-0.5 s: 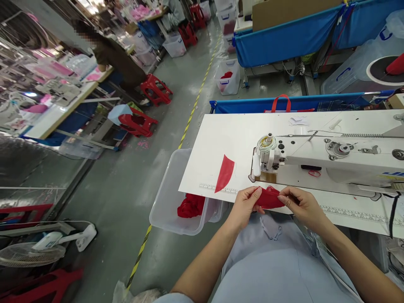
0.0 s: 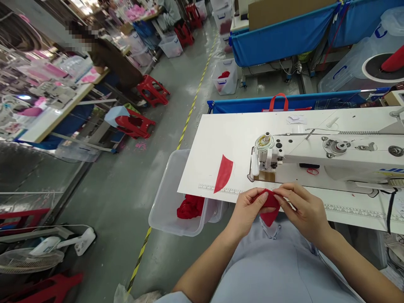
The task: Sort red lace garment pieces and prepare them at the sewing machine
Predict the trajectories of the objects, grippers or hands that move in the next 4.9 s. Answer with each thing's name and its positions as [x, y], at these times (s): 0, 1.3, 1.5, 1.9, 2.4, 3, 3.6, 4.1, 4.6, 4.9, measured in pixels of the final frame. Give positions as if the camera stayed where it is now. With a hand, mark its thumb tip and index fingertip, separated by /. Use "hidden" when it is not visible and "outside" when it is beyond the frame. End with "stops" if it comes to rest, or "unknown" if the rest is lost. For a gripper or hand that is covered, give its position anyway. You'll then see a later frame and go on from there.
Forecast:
red lace and mesh garment piece: [269, 207] [267, 196] [262, 200] [274, 202] [273, 198] [273, 200] [273, 200] [273, 198] stops
black thread snips: [287, 203] [298, 257] hidden hidden hidden hidden hidden hidden hidden hidden
left hand: [271, 193]/[274, 195] [266, 193]/[270, 196] [270, 196]/[263, 184] [272, 190]/[271, 193] [272, 191]/[272, 193] [273, 191]/[275, 194] [271, 189]/[275, 193] stops
right hand: [280, 195]/[272, 194] [303, 221]/[305, 233] [299, 204]/[294, 206] [282, 193]/[281, 200] [296, 196]/[284, 179] [292, 203]/[272, 191] [289, 201]/[270, 188] stops

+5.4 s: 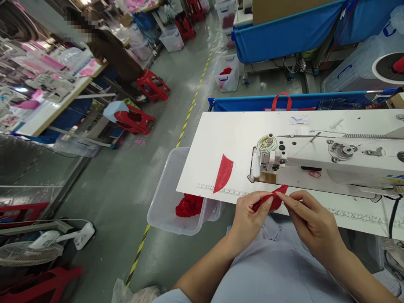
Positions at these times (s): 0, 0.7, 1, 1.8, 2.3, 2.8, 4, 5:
left hand: [274, 199]/[280, 198] [274, 198]/[279, 200] [273, 199]/[279, 199] [274, 201]/[280, 201] [271, 198]/[275, 201] [273, 199]/[279, 199] [278, 209]/[280, 203] [270, 198]/[275, 202]
right hand: [291, 206]/[273, 194] [293, 209]/[273, 195] [287, 207]/[272, 196] [292, 209]/[273, 196] [290, 206]/[274, 196] [291, 207]/[272, 196] [282, 205]/[280, 210] [286, 224]/[275, 226]

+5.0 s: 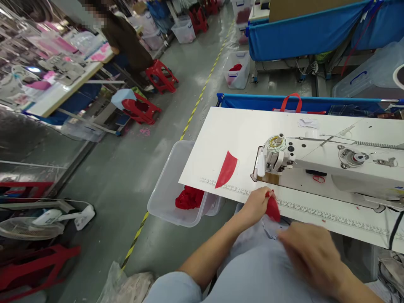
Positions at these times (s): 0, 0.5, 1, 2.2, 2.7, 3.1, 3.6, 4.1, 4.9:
red lace and mesh garment piece: [272, 206] [276, 199] [275, 199] hidden hidden [280, 206] [267, 220] [279, 208] [286, 209]
left hand: [273, 199]/[279, 203] [281, 206]/[282, 195] [277, 198]/[273, 199] unknown
right hand: [290, 225]/[280, 226] [278, 199]/[283, 207] [293, 189]/[293, 200] unknown

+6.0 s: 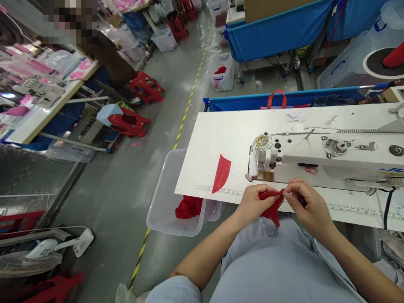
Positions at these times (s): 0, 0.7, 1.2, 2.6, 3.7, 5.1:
red lace and mesh garment piece: [272, 206] [271, 202] [270, 202] [274, 207] [275, 196] [207, 216]
left hand: [282, 196]/[279, 196] [274, 195]/[277, 196] [275, 200]/[276, 195] [263, 213]/[261, 219] [277, 201]/[280, 190] [218, 207]/[214, 212]
right hand: [286, 189]/[286, 196] [285, 191]/[286, 198] [288, 191]/[299, 200] [319, 195]/[334, 214] [300, 199]/[318, 218] unknown

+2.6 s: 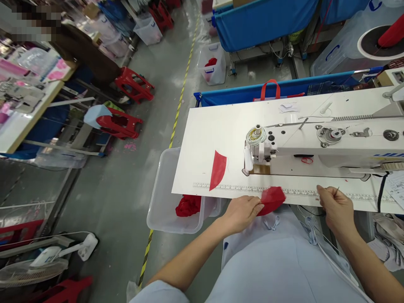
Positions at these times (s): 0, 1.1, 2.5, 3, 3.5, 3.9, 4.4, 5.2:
red lace and mesh garment piece: [271, 199] [272, 189] [205, 213] [243, 195] [256, 181] [254, 184] stops
left hand: [261, 206]/[259, 212] [275, 193]/[277, 182] [216, 203]/[212, 208] [241, 185]/[244, 188] [255, 189]/[254, 181] [253, 185]/[252, 188] [242, 178]/[244, 184] [241, 174]/[243, 178]
right hand: [316, 184]/[330, 202] [296, 190]/[315, 208] unknown

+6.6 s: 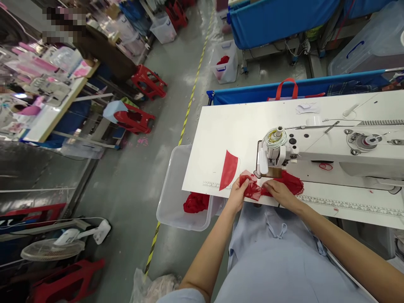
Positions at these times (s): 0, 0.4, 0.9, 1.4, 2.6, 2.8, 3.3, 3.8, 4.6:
red lace and mesh garment piece: [278, 184] [275, 188] [284, 188] [267, 187] [266, 193] [263, 193] [265, 191] [273, 189] [281, 187]
black thread snips: hidden [304, 204] [293, 203] [282, 203] [279, 204] [280, 204] [281, 203] hidden hidden
left hand: [250, 178]/[249, 178] [230, 173]/[230, 173] [244, 174]/[246, 174] [239, 172]/[241, 176] [244, 177]/[242, 186] [240, 175]/[241, 183] [263, 193]/[258, 186] unknown
right hand: [263, 183]/[264, 188] [313, 179]/[315, 187] [255, 183]/[256, 183] [278, 177]/[279, 181] [265, 185]/[264, 181] [261, 189]/[263, 187] [278, 174]/[278, 180] [313, 186]/[315, 190] [263, 188]/[261, 188]

